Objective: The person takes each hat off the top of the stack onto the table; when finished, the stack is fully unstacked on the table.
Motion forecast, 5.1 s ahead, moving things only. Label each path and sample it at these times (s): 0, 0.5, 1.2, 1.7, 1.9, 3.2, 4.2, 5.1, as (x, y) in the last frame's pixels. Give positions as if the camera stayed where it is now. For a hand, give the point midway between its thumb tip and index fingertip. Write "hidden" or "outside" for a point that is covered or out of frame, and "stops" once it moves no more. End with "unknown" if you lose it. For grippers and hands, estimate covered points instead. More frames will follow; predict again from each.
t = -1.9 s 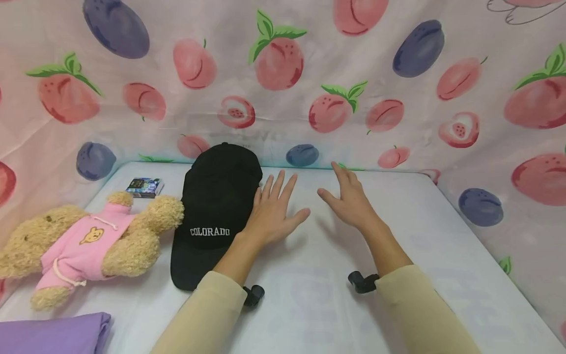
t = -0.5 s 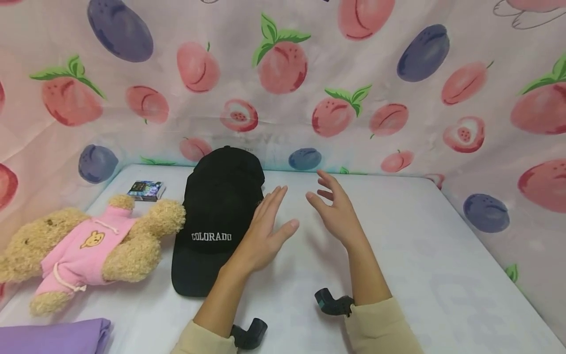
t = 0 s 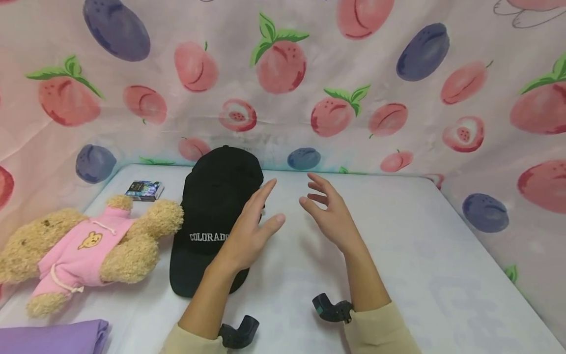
left hand: (282, 196) (252, 184) (226, 187) (218, 187) (216, 190) (209, 242) (204, 220) (206, 216)
right hand: (305, 186) (289, 193) (273, 203) (266, 208) (263, 211) (256, 222) stops

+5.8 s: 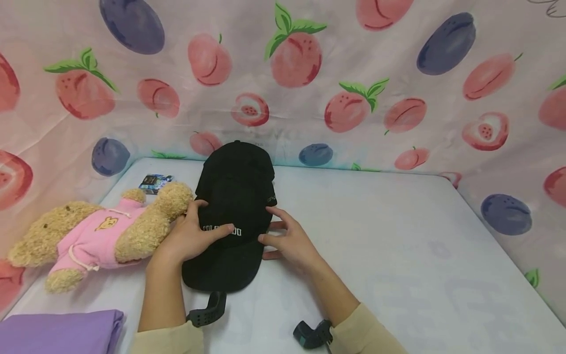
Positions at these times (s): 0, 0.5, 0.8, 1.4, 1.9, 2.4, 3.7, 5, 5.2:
black COLORADO baseball cap: (228, 226) (233, 222) (238, 218) (249, 210) (258, 205) (268, 197) (296, 194) (312, 197) (314, 196)
left hand: (220, 212) (226, 207) (231, 202) (238, 192) (242, 186) (245, 183) (271, 194) (289, 196) (291, 195)
right hand: (264, 222) (267, 217) (271, 212) (281, 200) (289, 195) (301, 188) (327, 183) (346, 184) (349, 184)

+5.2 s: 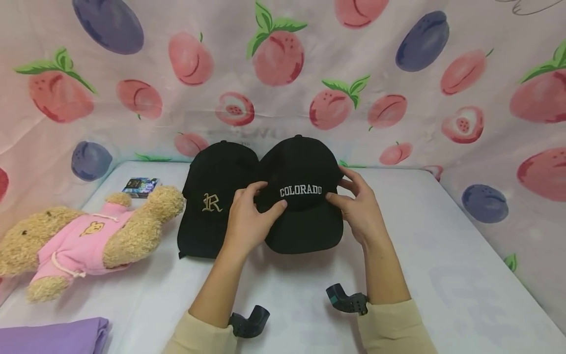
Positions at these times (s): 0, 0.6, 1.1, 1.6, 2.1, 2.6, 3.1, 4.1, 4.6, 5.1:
black COLORADO baseball cap: (301, 193) (311, 194) (318, 195) (324, 196) (330, 195) (338, 194) (348, 194) (358, 197) (363, 200) (369, 198)
left hand: (278, 192) (290, 193) (298, 193) (303, 194) (310, 191) (319, 190) (328, 190) (339, 195) (342, 200) (352, 204)
right hand: (334, 179) (345, 182) (351, 183) (355, 184) (363, 183) (371, 184) (381, 184) (391, 187) (395, 190) (401, 188)

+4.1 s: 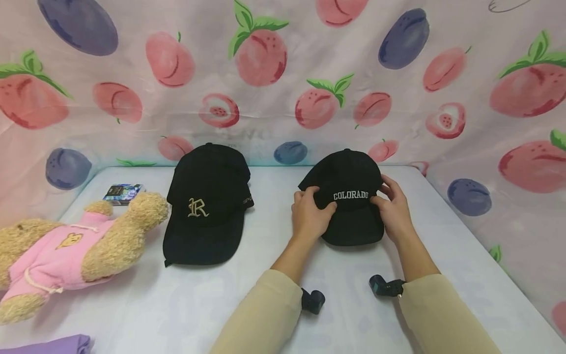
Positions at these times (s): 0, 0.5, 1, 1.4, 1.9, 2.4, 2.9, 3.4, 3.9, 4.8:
black COLORADO baseball cap: (347, 196) (352, 198) (358, 196) (359, 195) (362, 196) (361, 196) (364, 194) (370, 193) (377, 191) (385, 190)
left hand: (327, 194) (330, 199) (340, 202) (347, 204) (350, 208) (336, 208) (320, 212) (313, 217) (304, 219) (295, 227)
right hand: (378, 184) (383, 187) (388, 185) (384, 182) (378, 182) (379, 181) (382, 179) (388, 178) (395, 176) (404, 175)

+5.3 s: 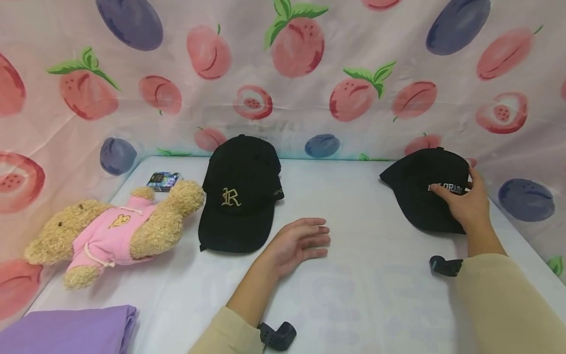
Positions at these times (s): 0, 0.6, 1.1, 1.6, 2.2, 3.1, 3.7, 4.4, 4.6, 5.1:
black COLORADO baseball cap: (431, 189) (435, 187) (438, 184) (440, 183) (442, 183) (445, 182) stops
left hand: (324, 225) (322, 227) (324, 230) (323, 232) (319, 234) (309, 230) (303, 226) (293, 217) (288, 214) (278, 209)
right hand: (453, 175) (460, 174) (465, 174) (466, 171) (470, 171) (478, 168) (457, 158) (414, 153) (402, 154) (370, 156)

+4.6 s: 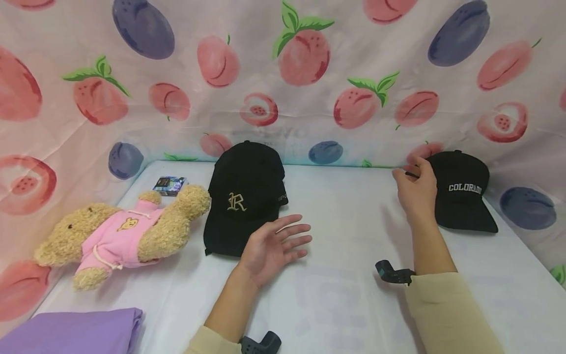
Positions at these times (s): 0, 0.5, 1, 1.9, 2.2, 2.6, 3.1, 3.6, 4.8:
left hand: (293, 219) (284, 213) (271, 206) (250, 200) (244, 198) (235, 197) (230, 197) (232, 201) (228, 208)
right hand: (405, 161) (374, 162) (348, 168) (311, 179) (300, 185) (291, 190) (284, 194) stops

